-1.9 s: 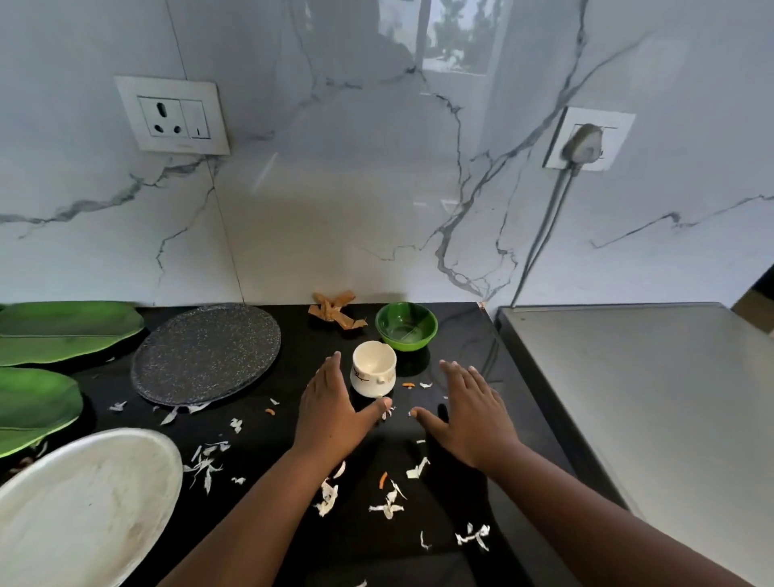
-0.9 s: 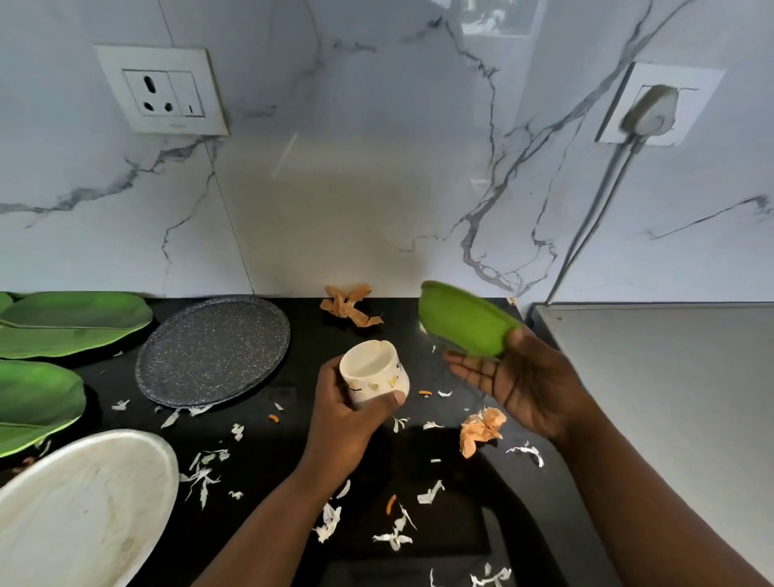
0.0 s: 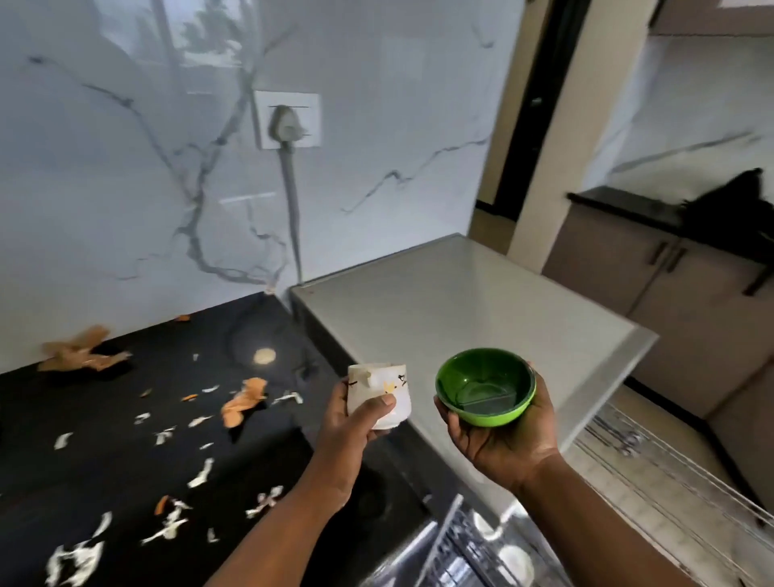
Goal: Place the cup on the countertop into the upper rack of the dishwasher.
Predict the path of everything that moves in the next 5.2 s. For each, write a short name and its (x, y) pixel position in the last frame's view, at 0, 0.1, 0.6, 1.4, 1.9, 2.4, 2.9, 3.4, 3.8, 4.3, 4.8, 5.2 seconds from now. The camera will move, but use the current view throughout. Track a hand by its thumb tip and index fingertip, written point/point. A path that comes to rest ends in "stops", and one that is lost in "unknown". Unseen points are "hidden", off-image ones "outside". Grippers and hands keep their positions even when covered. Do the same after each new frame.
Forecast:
small white cup: (379, 395) (438, 403) (708, 580) outside outside outside outside (479, 446) stops
green bowl: (485, 386) (550, 406) outside outside outside (677, 583) (702, 586) (526, 416) stops
upper dishwasher wire rack: (580, 508) (580, 508) (580, 508) (580, 508) (580, 508) (580, 508) (580, 508) (580, 508) (580, 508) (580, 508) (619, 564) (614, 545)
left hand: (392, 408)/(379, 375) (465, 417)/(439, 382) outside/(737, 564) outside/(656, 585) outside outside outside outside outside outside outside outside
right hand: (516, 361)/(451, 371) (588, 385)/(518, 391) outside outside (767, 544)/outside (682, 561)/(718, 563) (725, 567)/(738, 553) outside outside outside outside outside

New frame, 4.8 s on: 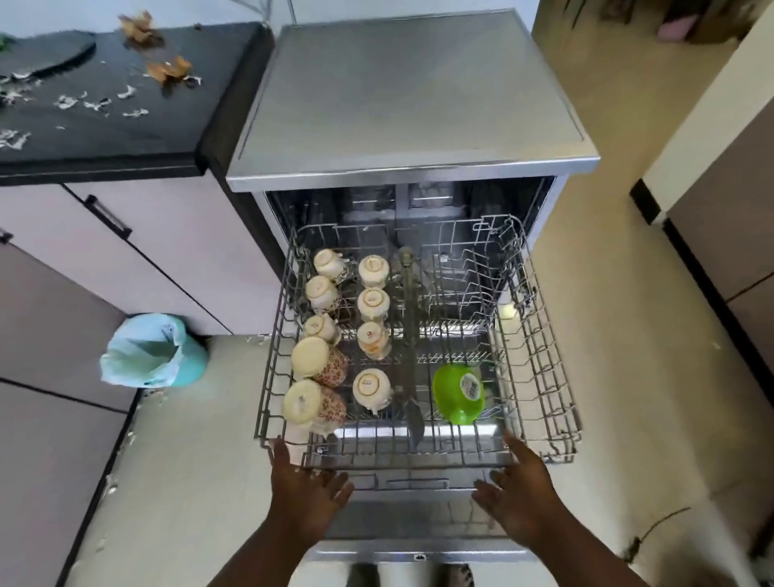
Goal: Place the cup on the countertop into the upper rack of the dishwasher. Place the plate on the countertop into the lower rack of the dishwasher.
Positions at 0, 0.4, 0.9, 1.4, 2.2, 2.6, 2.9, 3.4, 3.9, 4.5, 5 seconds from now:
upper dishwasher wire rack: (411, 345) (412, 329) (407, 259) (402, 223) (405, 217) stops
left hand: (276, 434)/(332, 446) (268, 411)/(335, 418) (292, 298)/(336, 323) (293, 250)/(343, 255) (330, 226)/(354, 244) (382, 409)/(353, 382) (337, 473)/(319, 423) outside/(44, 464) outside outside outside
right hand: (497, 430)/(491, 452) (499, 380)/(476, 397) (493, 282)/(462, 303) (480, 248)/(459, 247) (476, 244)/(460, 254) (417, 405)/(434, 376) (344, 471)/(370, 417) outside/(96, 458) outside outside outside

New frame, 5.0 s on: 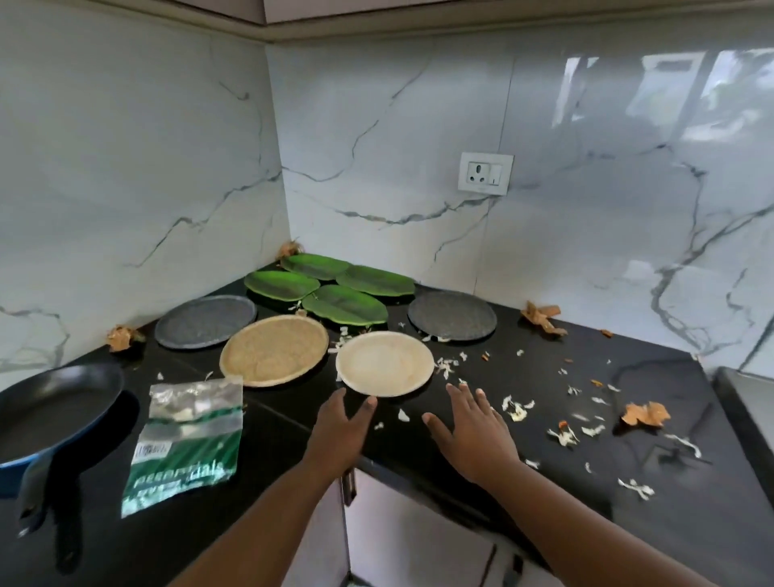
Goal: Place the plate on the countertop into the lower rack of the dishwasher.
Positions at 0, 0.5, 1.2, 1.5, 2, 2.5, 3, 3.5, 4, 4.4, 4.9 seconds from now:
cream round plate: (385, 363) (385, 363) (394, 353) (392, 343) (438, 349) (716, 553) outside outside outside outside outside
gray speckled plate: (451, 316) (451, 316) (452, 311) (465, 299) (586, 328) outside hidden hidden outside outside outside
left hand: (373, 397)/(345, 387) (345, 346)/(323, 351) (355, 360)/(358, 361) (356, 350)/(359, 346) (399, 377)/(407, 362) (646, 568)/(645, 541) outside outside outside outside outside
right hand: (428, 411)/(451, 378) (474, 338)/(476, 351) (479, 319)/(485, 326) (486, 311)/(493, 310) (600, 378)/(605, 358) outside unknown

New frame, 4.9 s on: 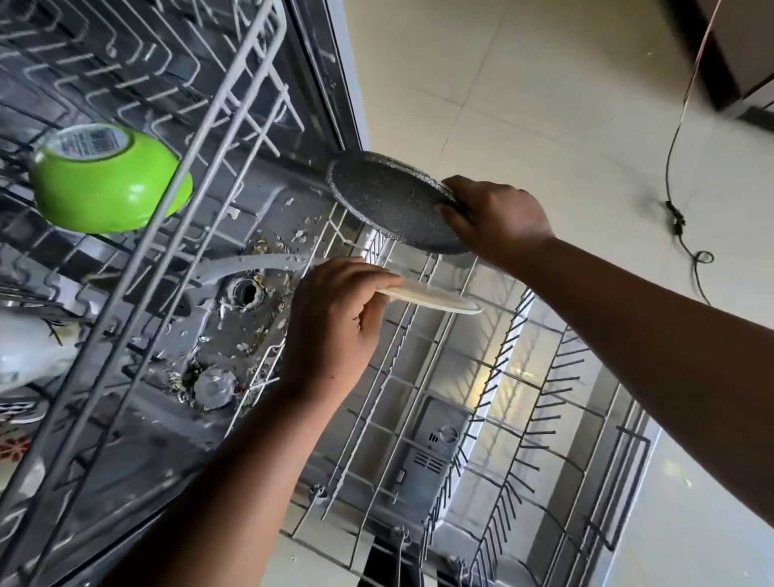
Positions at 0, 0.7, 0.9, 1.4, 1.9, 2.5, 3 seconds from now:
cream round plate: (417, 294) (419, 281) (410, 268) (402, 244) (412, 262) stops
gray speckled plate: (402, 203) (420, 217) (430, 206) stops
left hand: (379, 288)/(392, 276) (381, 276)/(393, 260) (390, 245)/(384, 216) (360, 330)/(324, 283) (370, 394)/(341, 346) outside unknown
right hand: (442, 200)/(446, 189) (446, 232)/(466, 198) (432, 273)/(419, 243) (445, 248)/(438, 231) (456, 308)/(482, 261) outside unknown

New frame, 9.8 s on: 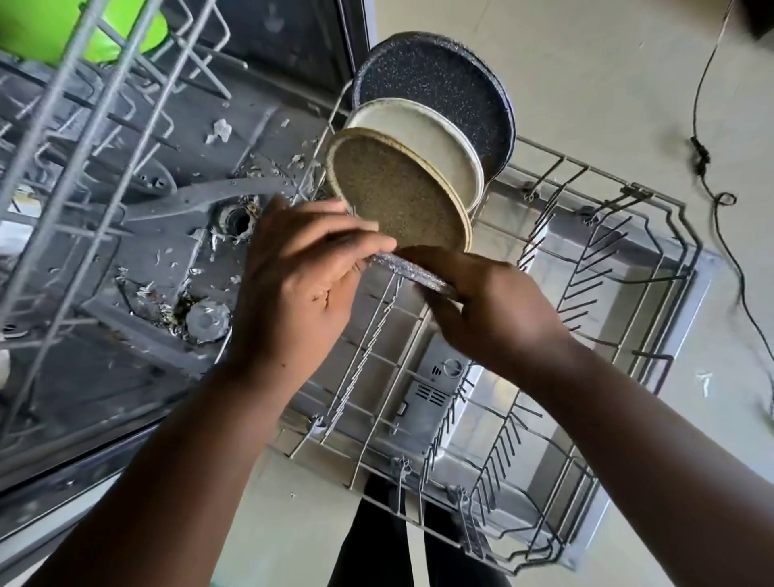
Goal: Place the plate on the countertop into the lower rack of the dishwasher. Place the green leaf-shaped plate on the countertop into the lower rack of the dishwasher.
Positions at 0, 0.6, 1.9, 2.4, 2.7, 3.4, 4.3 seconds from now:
gray speckled plate: (405, 269) (358, 206) (390, 240) (390, 240) hidden hidden hidden
left hand: (352, 240)/(380, 225) (378, 346)/(328, 288) outside/(273, 567) unknown
right hand: (409, 294)/(396, 244) (411, 224)/(406, 200) outside/(313, 527) outside unknown

